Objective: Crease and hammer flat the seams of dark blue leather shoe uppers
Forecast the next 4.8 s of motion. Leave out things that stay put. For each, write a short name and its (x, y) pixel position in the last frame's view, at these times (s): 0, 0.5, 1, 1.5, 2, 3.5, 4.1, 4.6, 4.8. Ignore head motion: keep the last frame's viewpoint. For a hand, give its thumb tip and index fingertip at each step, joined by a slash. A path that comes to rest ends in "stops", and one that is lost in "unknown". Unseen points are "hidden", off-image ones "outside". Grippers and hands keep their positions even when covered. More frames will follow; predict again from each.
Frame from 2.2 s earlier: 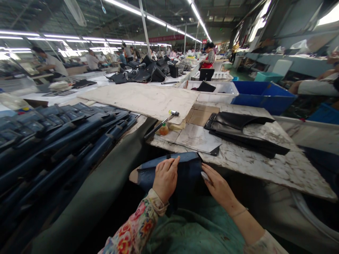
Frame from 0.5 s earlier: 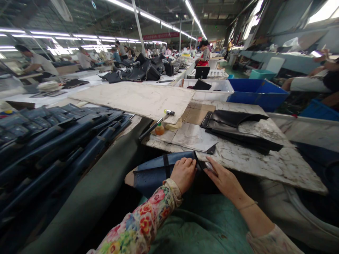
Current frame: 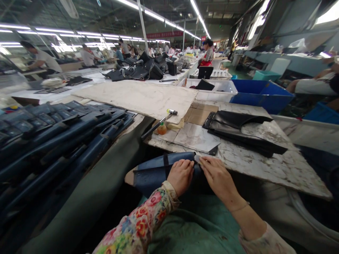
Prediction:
dark blue leather shoe upper: (165, 176) (177, 180) (167, 182) (166, 184) (169, 180) (162, 181) (162, 173) (164, 177) (169, 178)
small white-tipped creasing tool: (199, 160) (184, 166) (173, 169) (171, 169) (170, 170) (157, 170) (135, 174) (154, 170) (168, 167)
left hand: (193, 170)/(195, 164) (176, 173)/(180, 166) (161, 183)/(165, 172) (161, 182)/(163, 172) (164, 179)/(168, 171) (151, 181)/(155, 172) (131, 185)/(135, 176) (135, 182)/(138, 173) (140, 175)/(142, 175)
right hand: (203, 168)/(198, 161) (188, 173)/(181, 165) (177, 175)/(170, 169) (174, 172)/(170, 171) (174, 173)/(168, 171) (163, 174)/(156, 172) (141, 177)/(134, 176) (161, 172)/(154, 171) (178, 173)/(167, 168)

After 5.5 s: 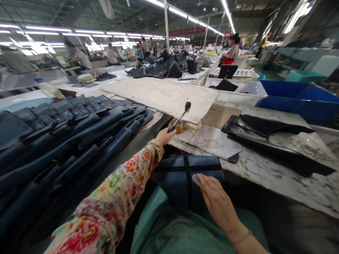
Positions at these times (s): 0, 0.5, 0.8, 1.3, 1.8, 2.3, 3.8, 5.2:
dark blue leather shoe upper: (188, 181) (186, 180) (187, 179) (187, 178) (186, 181) (185, 179) (185, 181) (160, 178)
small hammer with black grip: (179, 119) (163, 168) (172, 177) (169, 178) (173, 185) (181, 171) (137, 185) (176, 122)
small white-tipped creasing tool: (196, 179) (195, 181) (195, 182) (196, 182) (197, 185) (196, 183) (197, 183) (167, 152)
left hand: (175, 131)/(173, 135) (152, 192)/(154, 197) (160, 196)/(158, 205) (156, 202)/(156, 208) (157, 203)/(156, 210) (167, 191)/(167, 201) (127, 207)/(130, 209) (122, 179)/(128, 182)
right hand: (204, 189)/(197, 176) (206, 191)/(196, 178) (205, 192)/(196, 179) (207, 193)/(196, 179) (207, 193)/(196, 180) (209, 194)/(196, 180) (207, 193)/(197, 179) (165, 157)/(179, 164)

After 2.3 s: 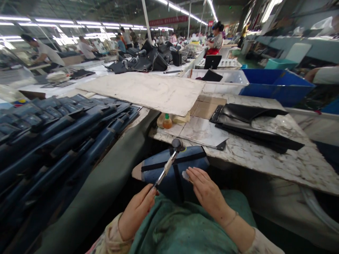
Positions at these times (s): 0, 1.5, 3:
dark blue leather shoe upper: (175, 173) (175, 175) (148, 176)
small hammer with black grip: (167, 166) (123, 186) (157, 116)
small white-tipped creasing tool: (186, 175) (187, 175) (149, 148)
left hand: (157, 188)/(158, 197) (116, 211)/(121, 211) (108, 183)/(118, 185)
right hand: (198, 183)/(186, 172) (197, 182)/(187, 171) (146, 154)/(162, 159)

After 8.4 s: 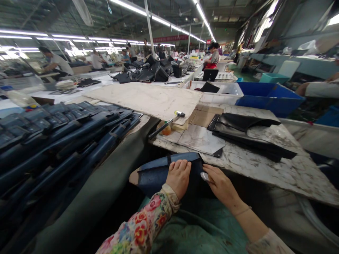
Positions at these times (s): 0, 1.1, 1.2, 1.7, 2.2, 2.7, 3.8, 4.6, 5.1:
dark blue leather shoe upper: (165, 176) (167, 174) (166, 175) (179, 179) (171, 180) (170, 181) (172, 176) (168, 180) (169, 176)
small white-tipped creasing tool: (205, 176) (201, 160) (199, 162) (186, 166) (174, 168) (173, 170) (169, 167) (157, 170) (138, 172)
left hand: (188, 171)/(191, 164) (199, 172)/(200, 165) (197, 173)/(198, 166) (181, 174)/(184, 168) (164, 179)/(169, 170) (163, 185)/(167, 174) (167, 177)/(170, 173) (153, 180)/(156, 172) (134, 183)/(138, 175)
right hand: (211, 178)/(201, 169) (206, 166)/(201, 159) (204, 168)/(200, 161) (191, 172)/(185, 166) (178, 174)/(173, 168) (177, 173)/(173, 170) (175, 171)/(168, 169) (163, 174)/(156, 171) (145, 177)/(138, 175)

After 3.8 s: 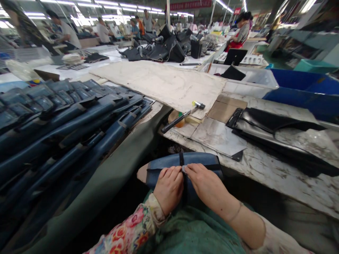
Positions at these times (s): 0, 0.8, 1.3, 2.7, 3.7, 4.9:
dark blue leather shoe upper: (185, 176) (180, 183) (180, 177) (187, 182) stops
small hammer with black grip: (183, 116) (183, 116) (183, 116) (189, 114) (164, 183) (186, 178)
small white-tipped creasing tool: (184, 169) (171, 171) (148, 170) (197, 176) (201, 182) (202, 183)
left hand: (182, 180)/(185, 175) (165, 182)/(169, 173) (145, 182)/(149, 173) (181, 124)/(178, 121) (144, 211)/(149, 201) (169, 195)/(169, 199)
right hand: (192, 175)/(183, 171) (178, 178)/(169, 172) (156, 177)/(148, 173) (206, 188)/(195, 176) (211, 194)/(199, 182) (210, 194)/(199, 182)

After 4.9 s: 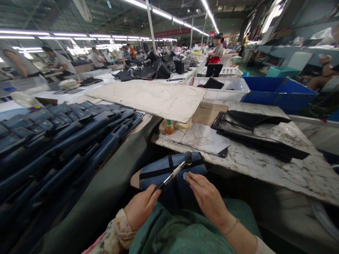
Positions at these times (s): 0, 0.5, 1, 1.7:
small hammer with black grip: (173, 174) (185, 173) (149, 185) (133, 167)
small white-tipped creasing tool: (186, 176) (187, 176) (185, 176) (192, 172)
left hand: (158, 190)/(159, 195) (170, 187)/(169, 192) (132, 213)/(136, 210) (124, 187)/(125, 180)
right hand: (194, 185)/(184, 176) (194, 185)/(185, 176) (194, 186)/(184, 177) (195, 179)/(192, 166)

